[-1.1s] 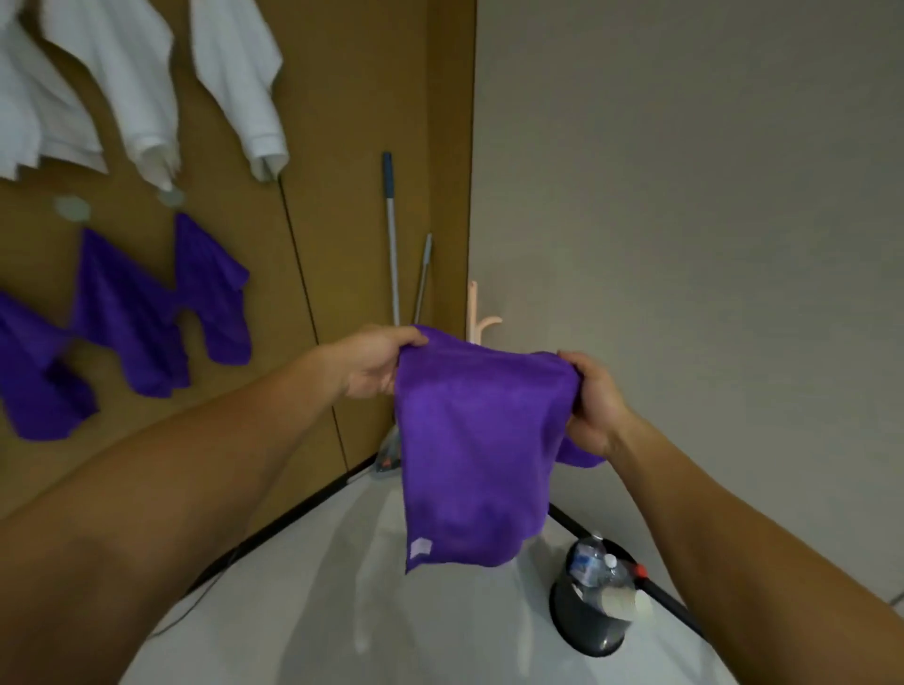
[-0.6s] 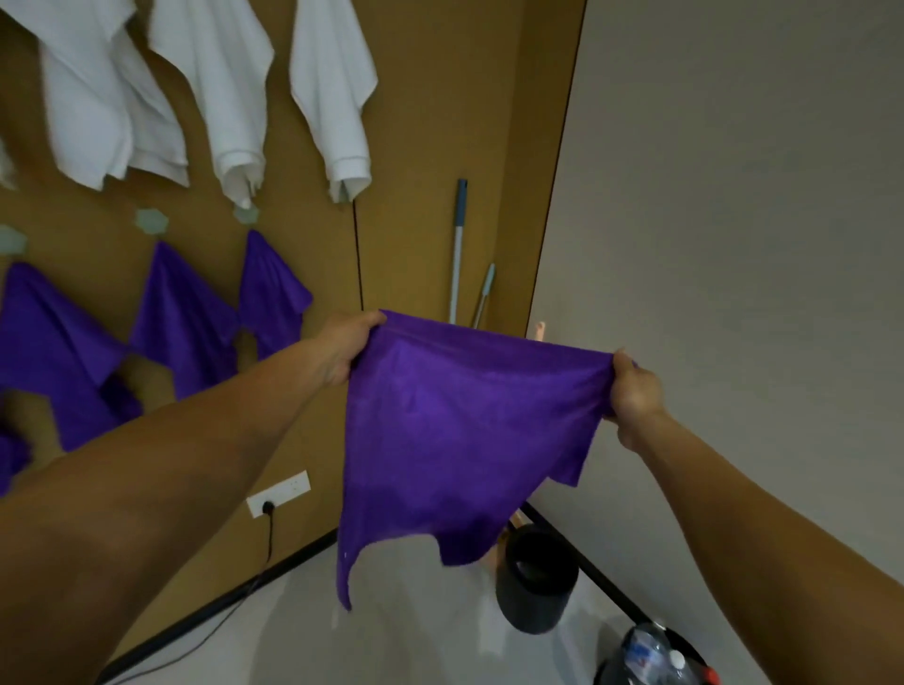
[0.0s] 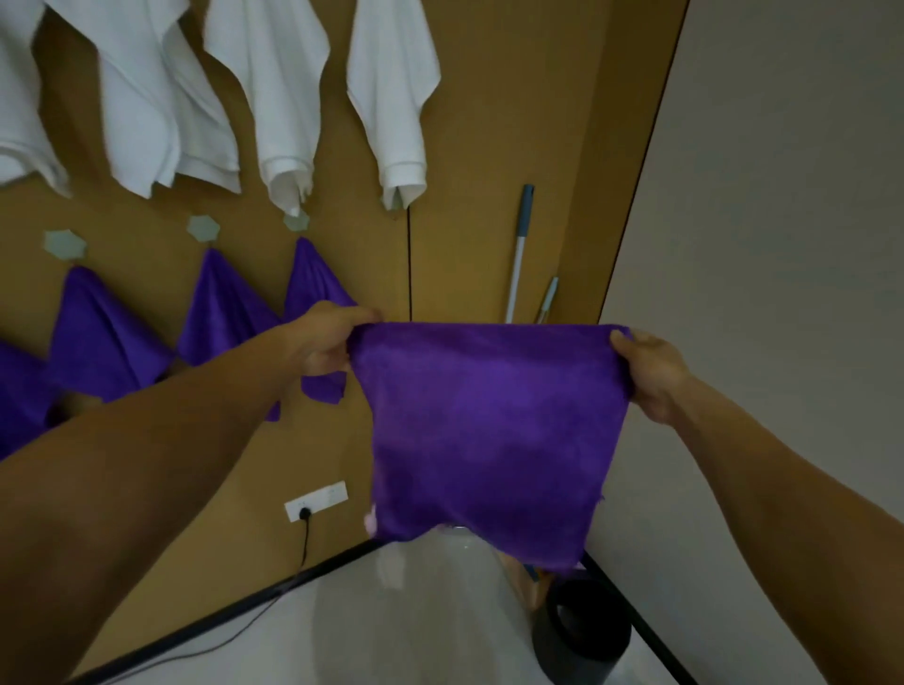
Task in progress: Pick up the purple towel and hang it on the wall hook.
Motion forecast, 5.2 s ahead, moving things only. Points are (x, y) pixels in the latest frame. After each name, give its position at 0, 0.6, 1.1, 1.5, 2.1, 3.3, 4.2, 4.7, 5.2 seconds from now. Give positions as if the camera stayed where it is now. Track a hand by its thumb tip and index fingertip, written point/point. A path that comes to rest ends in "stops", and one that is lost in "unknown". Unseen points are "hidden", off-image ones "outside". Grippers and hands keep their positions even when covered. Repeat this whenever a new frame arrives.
purple towel: (487, 431) (493, 391) (456, 413) (477, 402) (449, 354) (408, 272) (407, 292) stops
left hand: (387, 321)/(383, 326) (348, 330)/(368, 321) (344, 350)/(345, 348) (390, 367)/(385, 353) (366, 299)/(360, 308) (382, 218)/(383, 223) (382, 249)/(368, 246) (395, 257)/(390, 241) (398, 291)/(382, 279)
right hand: (608, 338)/(592, 339) (575, 305)/(558, 302) (543, 314)/(546, 313) (528, 319)/(533, 315) (505, 289)/(517, 287) (406, 216)/(406, 221) (410, 239)/(409, 236) (407, 255)/(404, 247) (404, 281)/(402, 281)

